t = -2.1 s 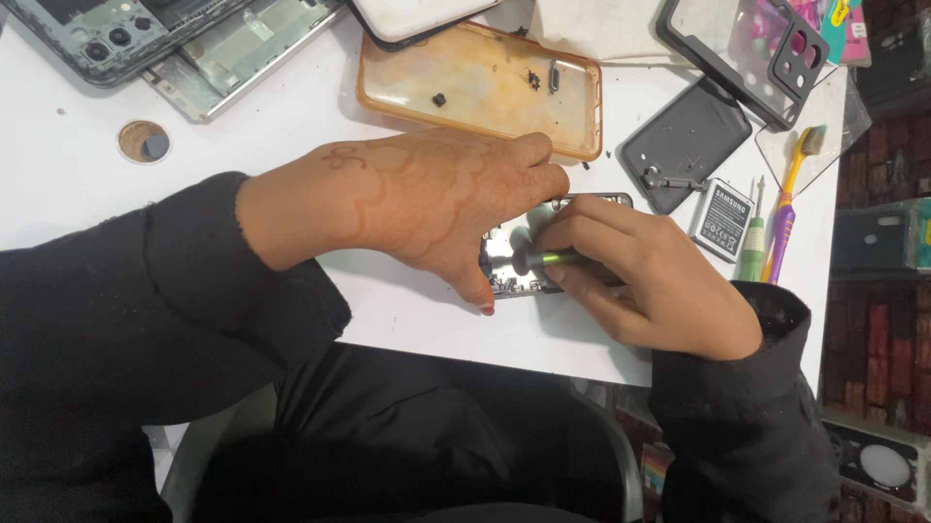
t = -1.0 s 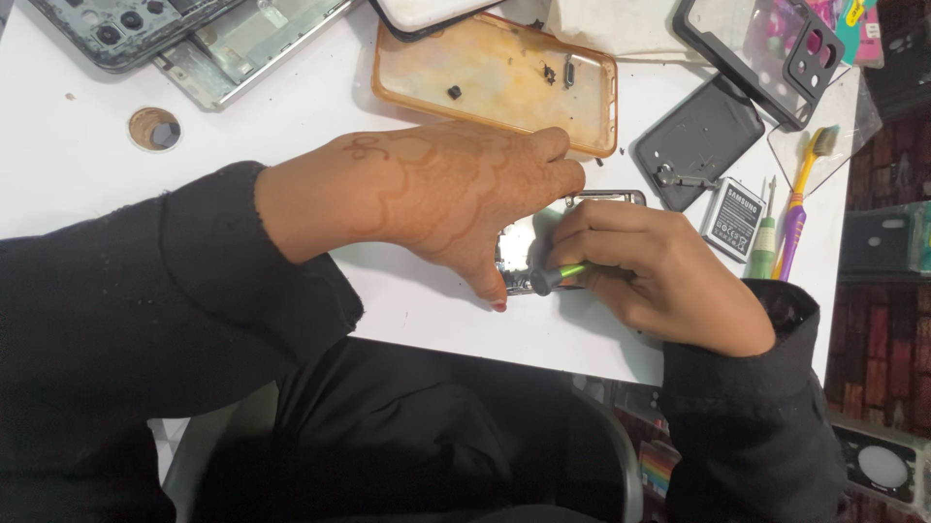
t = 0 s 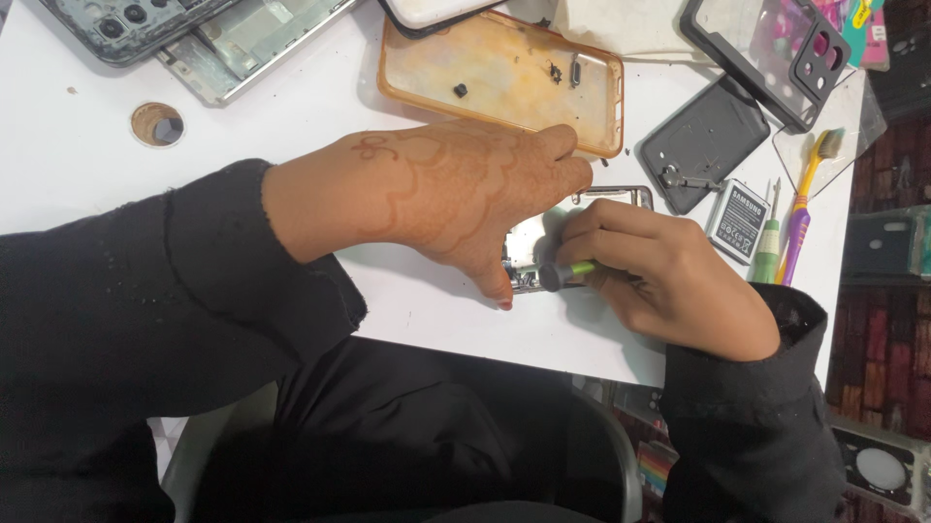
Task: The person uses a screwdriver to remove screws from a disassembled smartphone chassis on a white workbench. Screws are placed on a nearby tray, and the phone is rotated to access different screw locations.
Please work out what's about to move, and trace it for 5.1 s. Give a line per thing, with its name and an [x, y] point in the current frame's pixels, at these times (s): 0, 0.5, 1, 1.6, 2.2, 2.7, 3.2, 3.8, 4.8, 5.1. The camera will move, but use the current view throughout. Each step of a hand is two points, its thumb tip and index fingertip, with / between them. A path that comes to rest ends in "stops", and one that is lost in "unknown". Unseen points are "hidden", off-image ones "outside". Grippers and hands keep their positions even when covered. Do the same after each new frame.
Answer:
green and black precision screwdriver: [585, 267] [583, 271] [585, 263] [598, 246] stops
left hand: [491, 307]/[569, 197] [491, 305]/[570, 195] [492, 306]/[565, 198] [495, 307]/[569, 200] [495, 308]/[556, 209] stops
right hand: [594, 285]/[567, 262] [589, 288]/[563, 265] [597, 283]/[570, 254] [568, 272]/[552, 230] [562, 279]/[551, 229] [566, 277]/[550, 231] [568, 282]/[552, 231] [571, 281]/[553, 233] [567, 286]/[550, 232] [566, 284]/[551, 240]

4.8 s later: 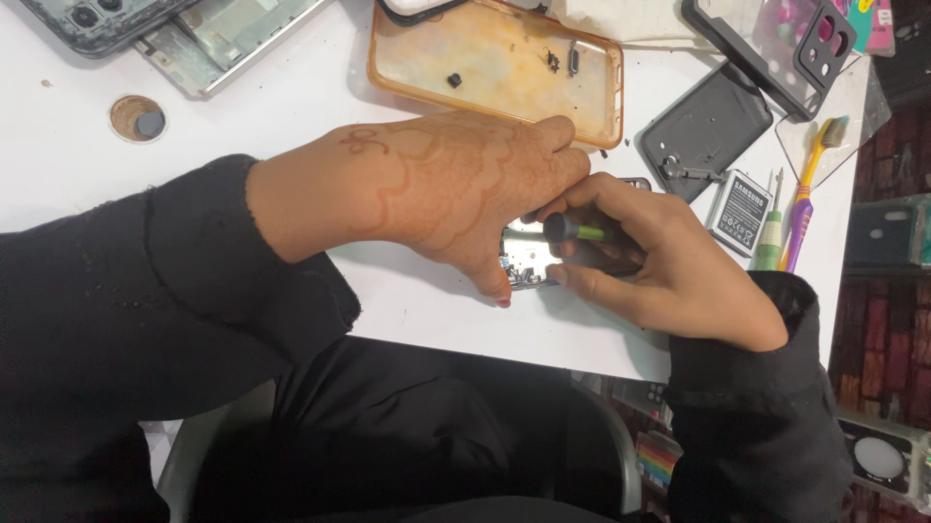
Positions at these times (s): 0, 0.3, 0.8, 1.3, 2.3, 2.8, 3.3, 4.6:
green and black precision screwdriver: [592, 234] [596, 232] [592, 234] [567, 256] [600, 167] [626, 176] [612, 182] [573, 147]
smartphone chassis with exposed metal plate: [572, 232] [571, 233] [568, 232] [557, 231] [557, 247] [585, 188] [588, 165] [556, 221]
left hand: [491, 303]/[559, 197] [489, 305]/[555, 203] [487, 303]/[550, 199] [474, 295]/[553, 184] [458, 266]/[538, 177] [497, 166]/[547, 124] [474, 165]/[506, 116] [482, 193]/[492, 188]
right hand: [565, 279]/[549, 225] [565, 277]/[549, 233] [550, 279]/[540, 225] [551, 278]/[549, 240] [539, 248]/[584, 160] [587, 177]/[609, 151] [598, 162]/[601, 150] [554, 154]/[551, 137]

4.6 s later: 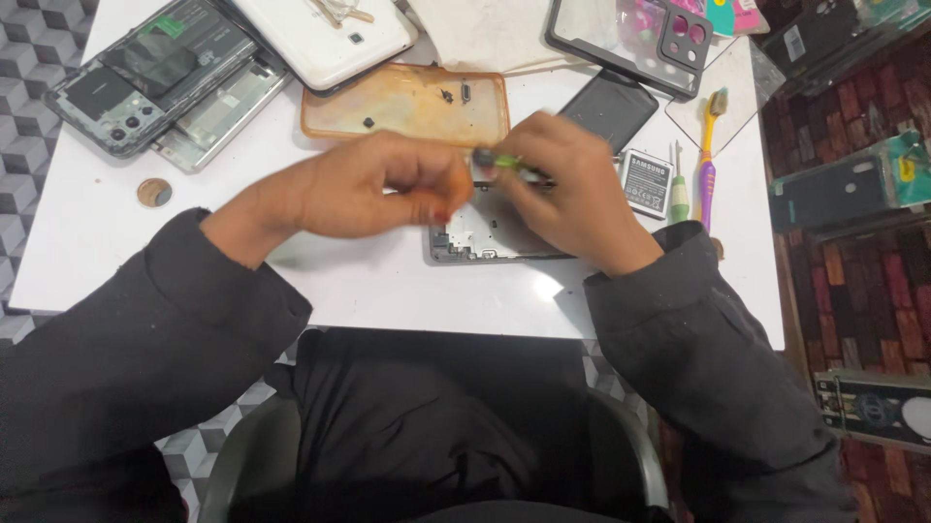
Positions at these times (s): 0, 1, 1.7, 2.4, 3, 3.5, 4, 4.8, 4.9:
green and black precision screwdriver: [518, 166] [635, 204] [627, 206] [615, 170] [641, 137] [638, 128] [596, 138] [545, 136] [550, 134]
left hand: [446, 218]/[456, 213] [496, 145]/[502, 160] [493, 146]/[508, 158] [498, 134]/[500, 144] [496, 113]/[514, 113] [482, 153]/[464, 148] [452, 198]/[432, 177] [451, 204]/[441, 185] [450, 205]/[442, 184]
right hand: [503, 174]/[497, 161] [588, 196]/[639, 172] [577, 199]/[627, 176] [561, 165]/[621, 140] [598, 124]/[688, 104] [591, 143]/[703, 86] [565, 159]/[682, 58] [527, 163]/[604, 78] [528, 159]/[608, 77]

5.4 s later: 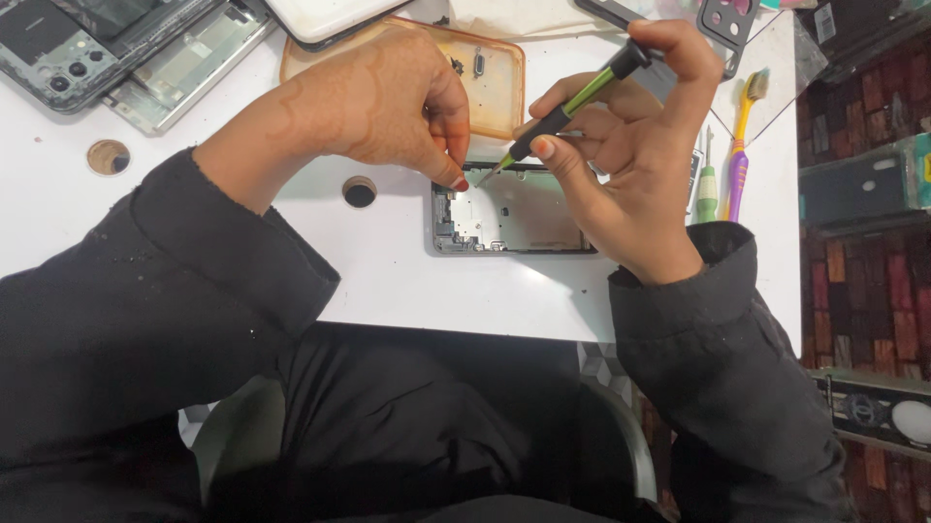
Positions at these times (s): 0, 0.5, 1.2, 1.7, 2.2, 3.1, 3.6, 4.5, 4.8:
left hand: [452, 187]/[447, 164] [452, 188]/[447, 164] [465, 189]/[454, 164] [465, 191]/[456, 167] [465, 190]/[457, 167] [463, 181]/[461, 162] [465, 180]/[464, 163] [455, 175]/[470, 161] [461, 172]/[472, 169]
right hand: [535, 141]/[636, 52] [536, 142]/[640, 51] [542, 148]/[639, 56] [540, 147]/[640, 59] [537, 146]/[638, 60] [542, 141]/[642, 55] [547, 136]/[646, 57] [556, 130]/[660, 54] [555, 136]/[652, 57]

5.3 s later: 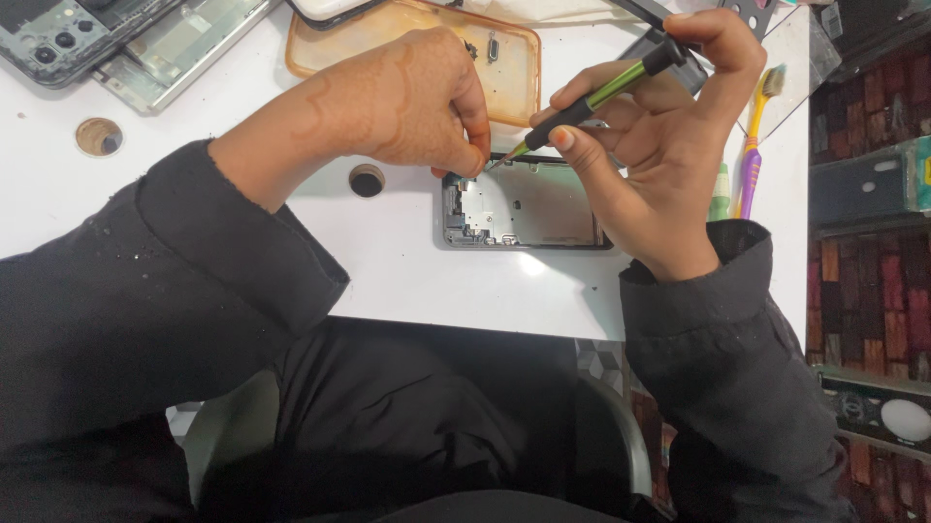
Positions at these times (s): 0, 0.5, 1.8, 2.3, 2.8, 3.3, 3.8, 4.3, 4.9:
green and black precision screwdriver: [585, 105] [588, 105] [587, 106] [590, 107] [597, 105] [593, 108] [593, 107] [603, 103] [693, 95]
left hand: [465, 163]/[471, 162] [465, 165]/[474, 161] [467, 168]/[446, 169] [470, 167]/[447, 171] [468, 168]/[451, 169] [469, 172]/[452, 175] [472, 170]/[456, 171] [474, 197]/[471, 178] [523, 143]/[512, 139]
right hand: [559, 125]/[666, 49] [556, 124]/[672, 51] [558, 124]/[669, 51] [561, 125]/[675, 51] [571, 137]/[682, 54] [567, 133]/[676, 56] [568, 130]/[677, 52] [568, 124]/[691, 48] [654, 111]/[832, 70]

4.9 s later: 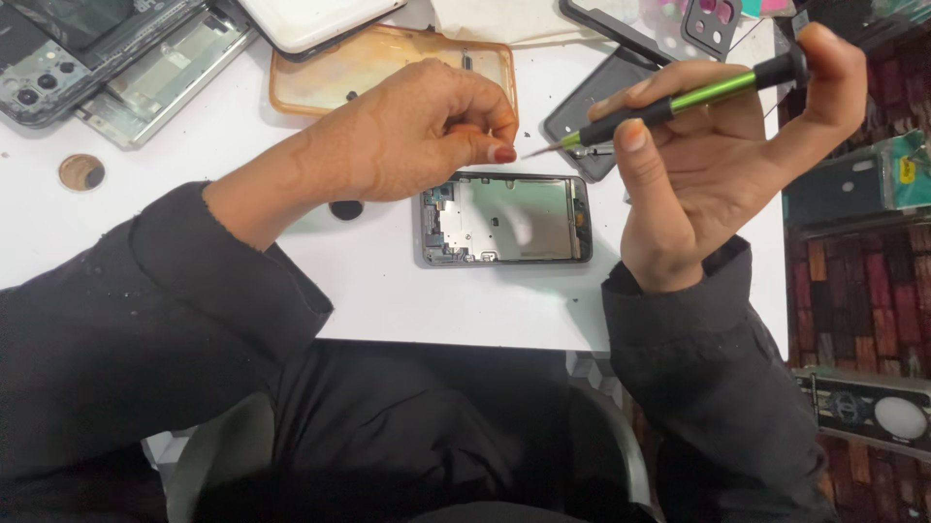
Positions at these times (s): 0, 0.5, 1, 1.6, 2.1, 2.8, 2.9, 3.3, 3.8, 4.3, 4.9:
green and black precision screwdriver: [665, 108] [582, 101] [572, 107] [679, 94] [648, 153] [659, 154] [672, 158] [814, 268] [705, 323] [630, 356] [669, 445]
smartphone chassis with exposed metal plate: [505, 219] [505, 219] [505, 219] [505, 219] [505, 219] [505, 219] [505, 219] [505, 219] [504, 219] [510, 273] [508, 290]
left hand: [506, 158]/[495, 154] [422, 56]/[432, 57] [396, 53]/[408, 48] [380, 70]/[396, 52] [391, 68]/[421, 26] [447, 62]/[404, 48] [433, 78]/[397, 56] [393, 60]/[410, 41] [474, 289]/[489, 217] [508, 328]/[482, 272] [440, 301]/[480, 253]
right hand: [629, 123]/[792, 81] [554, 124]/[656, 32] [553, 132]/[638, 48] [635, 111]/[796, 57] [611, 147]/[736, 94] [654, 131]/[754, 107] [674, 134]/[784, 114] [854, 254]/[888, 217] [710, 311]/[785, 329] [618, 338]/[673, 397] [656, 431]/[693, 459]

